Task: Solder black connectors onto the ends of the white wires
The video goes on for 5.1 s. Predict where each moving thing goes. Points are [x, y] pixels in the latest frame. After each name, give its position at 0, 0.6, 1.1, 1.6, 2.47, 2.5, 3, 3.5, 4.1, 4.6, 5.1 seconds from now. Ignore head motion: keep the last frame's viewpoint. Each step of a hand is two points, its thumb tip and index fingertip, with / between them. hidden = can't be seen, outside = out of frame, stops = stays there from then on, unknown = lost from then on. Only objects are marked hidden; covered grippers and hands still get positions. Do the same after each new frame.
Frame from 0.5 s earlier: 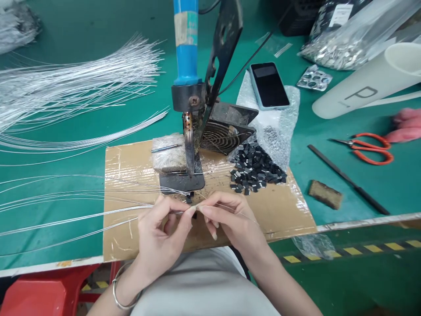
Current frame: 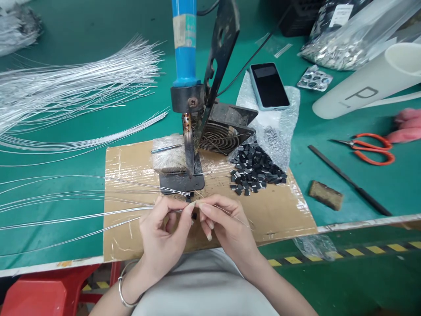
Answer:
bunch of white wires: [105, 214] [99, 222] [100, 218] [99, 214] [103, 206] [103, 206] [105, 205] [106, 196] [107, 188] stops
small black connector: [196, 205] [190, 201] [190, 200] [189, 200] hidden hidden hidden hidden hidden hidden hidden
small black connector: hidden [235, 187] [236, 189] [210, 198] [194, 201] [194, 201] [195, 198] [193, 186] [193, 180] stops
thin solder wire: [232, 215] [269, 222] [264, 217] [243, 207] [229, 209] [229, 209] [221, 197] [221, 212] [221, 204] stops
left hand: [189, 207]/[189, 214] [183, 202]/[184, 201] [183, 202]/[183, 205] [182, 201]/[184, 203] [189, 202]/[190, 210] [189, 202]/[190, 210] [188, 198]/[187, 204] [188, 188]/[185, 193] [186, 181]/[186, 185] stops
right hand: [201, 206]/[199, 210] [237, 187]/[236, 185] [238, 188]/[235, 189] [211, 194]/[211, 198] [196, 201]/[195, 200] [196, 200]/[194, 200] [221, 201]/[214, 178] [209, 202]/[216, 211] [207, 193]/[215, 204] stops

